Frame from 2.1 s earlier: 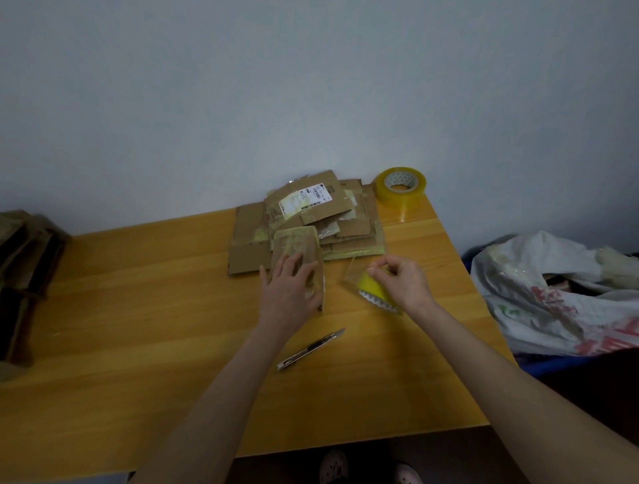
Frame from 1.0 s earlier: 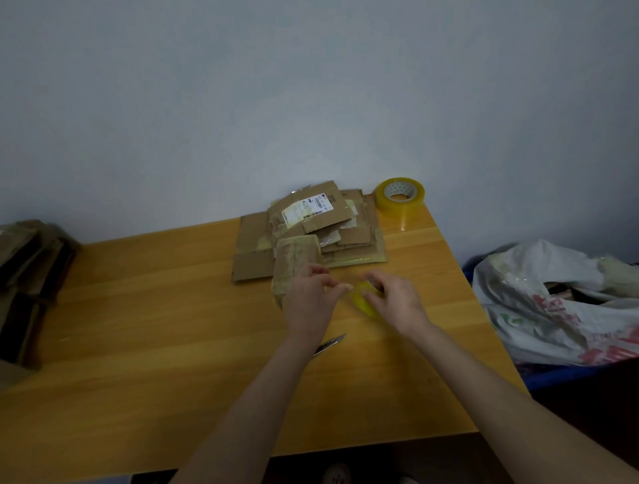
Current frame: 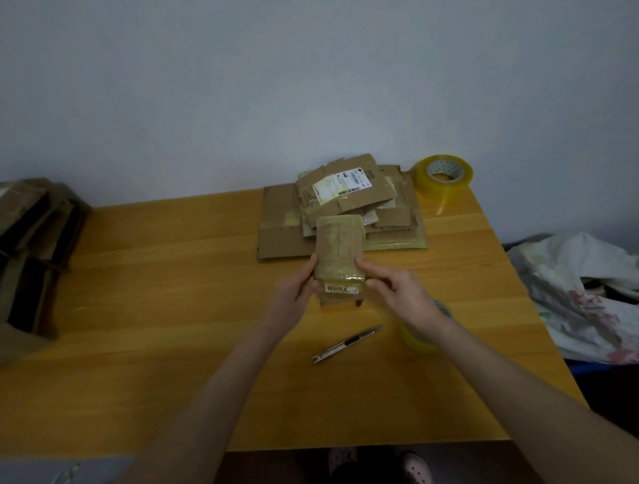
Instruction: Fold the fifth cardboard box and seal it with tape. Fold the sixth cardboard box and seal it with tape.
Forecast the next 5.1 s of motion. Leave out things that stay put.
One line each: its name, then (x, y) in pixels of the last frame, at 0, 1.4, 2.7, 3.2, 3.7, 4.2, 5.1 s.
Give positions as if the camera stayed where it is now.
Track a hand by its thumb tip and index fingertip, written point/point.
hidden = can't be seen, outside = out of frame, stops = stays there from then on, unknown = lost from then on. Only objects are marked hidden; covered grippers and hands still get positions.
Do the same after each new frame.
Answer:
small cardboard box with narrow white label: (339, 256) (340, 252) (185, 254) (101, 229) (98, 216) (100, 223) (100, 223)
left hand: (312, 283)/(308, 252) (317, 253)/(314, 240) (139, 272)/(138, 269) (44, 243)/(37, 235) (53, 229)/(46, 217) (121, 233)/(118, 218) (331, 218)/(326, 199)
right hand: (368, 282)/(359, 257) (348, 267)/(361, 246) (208, 265)/(210, 262) (108, 240)/(113, 237) (102, 226)/(112, 220) (147, 227)/(159, 208) (359, 218)/(367, 192)

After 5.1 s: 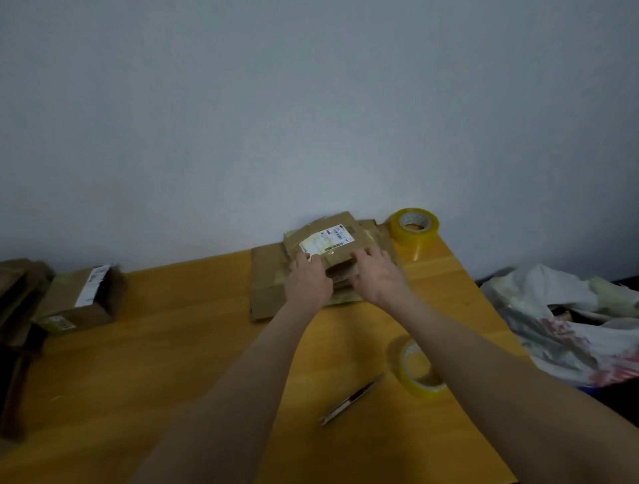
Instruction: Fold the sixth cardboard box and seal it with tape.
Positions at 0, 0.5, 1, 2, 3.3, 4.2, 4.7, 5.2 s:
small cardboard box with white and yellow label: (327, 240) (328, 242) (322, 235) (380, 298) (378, 310) (384, 313) (386, 312) (390, 316)
thin roll of yellowish packing tape: (423, 367) (423, 367) (423, 367) (423, 367) (423, 367) (423, 365) (416, 275) (395, 279)
left hand: (324, 274)/(317, 256) (332, 248)/(318, 240) (324, 238)/(296, 235) (377, 305)/(340, 274) (375, 308)/(365, 277) (378, 311)/(370, 278) (373, 315)/(364, 280) (356, 273)/(360, 284)
right hand: (350, 272)/(354, 248) (363, 239)/(382, 229) (367, 238)/(364, 233) (418, 301)/(418, 261) (404, 293)/(397, 275) (425, 400)/(424, 373) (413, 258)/(422, 274) (379, 254)/(385, 270)

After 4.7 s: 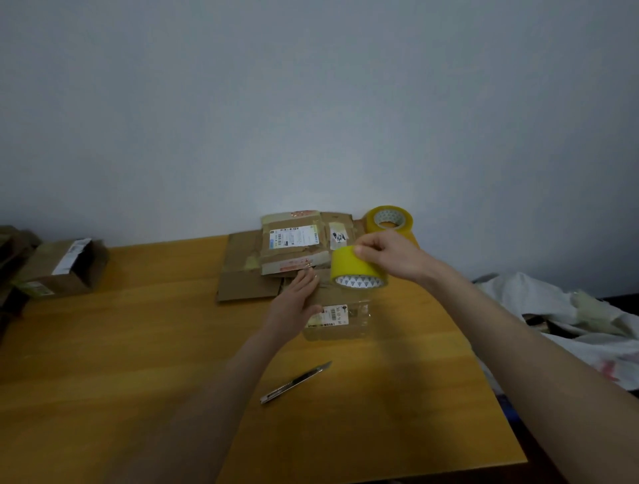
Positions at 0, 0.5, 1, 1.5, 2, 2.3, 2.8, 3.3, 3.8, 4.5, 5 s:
small cardboard box with white and yellow label: (334, 302) (336, 306) (336, 306) (336, 306) (339, 306) (343, 300) (337, 299) (337, 299) (338, 299) (308, 297) (305, 300)
thin roll of yellowish packing tape: (358, 267) (344, 271) (335, 271) (340, 267) (339, 271) (339, 270) (359, 269) (384, 269) (398, 290) (362, 296) (390, 298)
left hand: (322, 304)/(318, 270) (307, 262)/(309, 272) (298, 261)/(302, 265) (279, 273)/(284, 280) (296, 299)/(297, 299) (335, 294)/(318, 259) (321, 300)/(317, 266) (335, 299)/(336, 268) (326, 306)/(333, 272) (341, 303)/(324, 267) (335, 303)/(318, 269)
right hand: (353, 250)/(360, 266) (326, 244)/(333, 261) (330, 269)/(323, 241) (317, 263)/(315, 237) (310, 266)/(311, 241) (311, 267)/(311, 238) (357, 269)/(349, 243) (382, 270)/(380, 247) (401, 290)/(389, 262) (356, 277)/(360, 284) (368, 287)/(386, 294)

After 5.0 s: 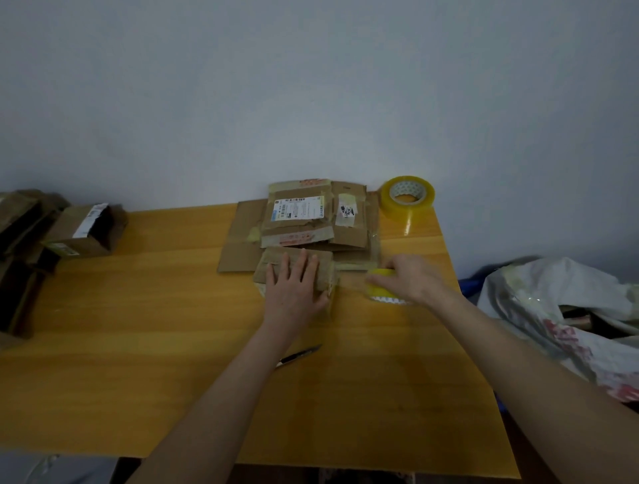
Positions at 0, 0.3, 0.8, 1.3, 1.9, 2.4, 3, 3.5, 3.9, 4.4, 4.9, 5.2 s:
thin roll of yellowish packing tape: (389, 285) (384, 292) (377, 295) (375, 301) (381, 309) (378, 309) (378, 308) (393, 303) (393, 302) (370, 281) (341, 268) (341, 302)
slim metal utility knife: (296, 356) (296, 356) (296, 356) (306, 331) (329, 282) (328, 280) (329, 280) (337, 306) (354, 324) (341, 340) stops
left hand: (327, 287)/(312, 249) (320, 299)/(322, 259) (301, 317)/(294, 307) (305, 334)/(299, 331) (312, 296)/(321, 278) (310, 292)/(318, 286) (309, 289)/(316, 281) (322, 309)/(326, 297) (345, 320)/(352, 306) (329, 272)/(313, 242) (293, 284)/(261, 271) (289, 294)/(262, 262)
right hand: (363, 273)/(383, 282) (366, 284)/(371, 270) (355, 278)/(357, 275) (353, 274)/(357, 272) (356, 274)/(363, 283) (349, 273)/(359, 285) (346, 272)/(356, 284) (369, 260)/(376, 271) (378, 263)/(381, 268) (366, 248)/(367, 255) (333, 245)/(330, 247) (331, 274)/(330, 279)

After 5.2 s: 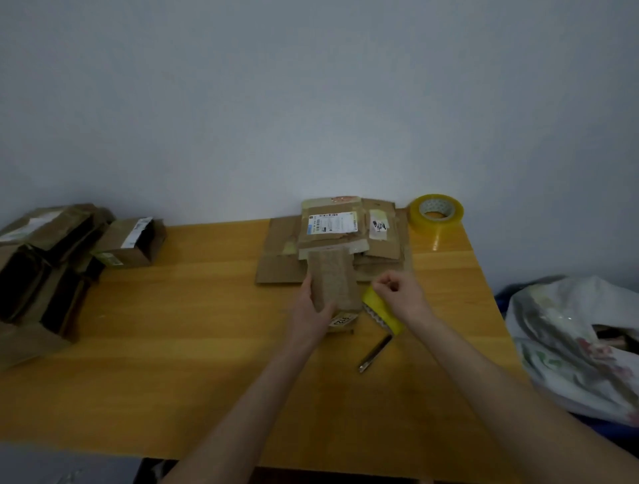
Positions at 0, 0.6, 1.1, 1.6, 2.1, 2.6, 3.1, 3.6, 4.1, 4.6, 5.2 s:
small cardboard box with white and yellow label: (333, 287) (330, 285) (326, 289) (326, 289) (326, 289) (326, 289) (326, 289) (317, 286) (320, 285) (326, 284) (350, 292)
thin roll of yellowish packing tape: (383, 309) (382, 301) (383, 277) (362, 294) (373, 303) (377, 308) (360, 306) (361, 307) (395, 310) (396, 301) (401, 301)
left hand: (335, 300)/(307, 270) (324, 312)/(316, 270) (343, 242)/(329, 222) (305, 257)/(307, 260) (283, 287)/(286, 291) (285, 299)/(286, 295) (296, 295)/(299, 290) (335, 315)/(337, 292) (319, 320)/(335, 289) (331, 308)/(337, 290) (365, 355)/(357, 353)
right hand: (373, 282)/(373, 287) (381, 267)/(381, 274) (366, 249)/(370, 255) (360, 287)/(363, 292) (356, 292)/(361, 275) (361, 294)/(361, 290) (348, 293)/(351, 290) (349, 306)/(358, 285) (375, 306)/(383, 291) (380, 290)/(377, 284) (380, 283)/(384, 283)

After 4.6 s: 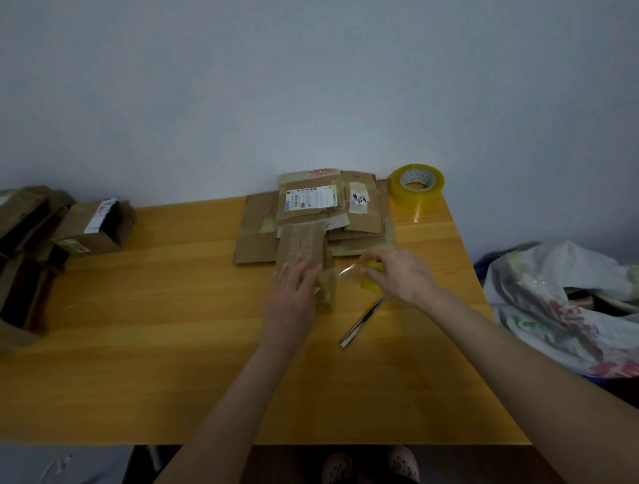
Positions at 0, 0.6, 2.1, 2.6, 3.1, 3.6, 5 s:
small cardboard box with white and yellow label: (302, 262) (325, 270) (325, 270) (325, 270) (334, 266) (309, 264) (303, 265)
thin roll of yellowish packing tape: (376, 275) (382, 275) (375, 289) (387, 291) (394, 278) (379, 272) (391, 293)
slim metal utility knife: (362, 322) (353, 327) (340, 292) (338, 316) (342, 332) stops
left hand: (310, 286)/(315, 267) (347, 330)/(339, 328) (321, 300)/(333, 282) (323, 322)/(321, 308) (351, 281)/(345, 253) (314, 275)/(322, 251) (256, 265)/(261, 247)
right hand: (359, 265)/(357, 259) (360, 258)/(364, 257) (355, 261)/(357, 265) (372, 258)/(376, 262) (391, 253)/(393, 256) (382, 254)/(383, 257) (390, 283)/(388, 258)

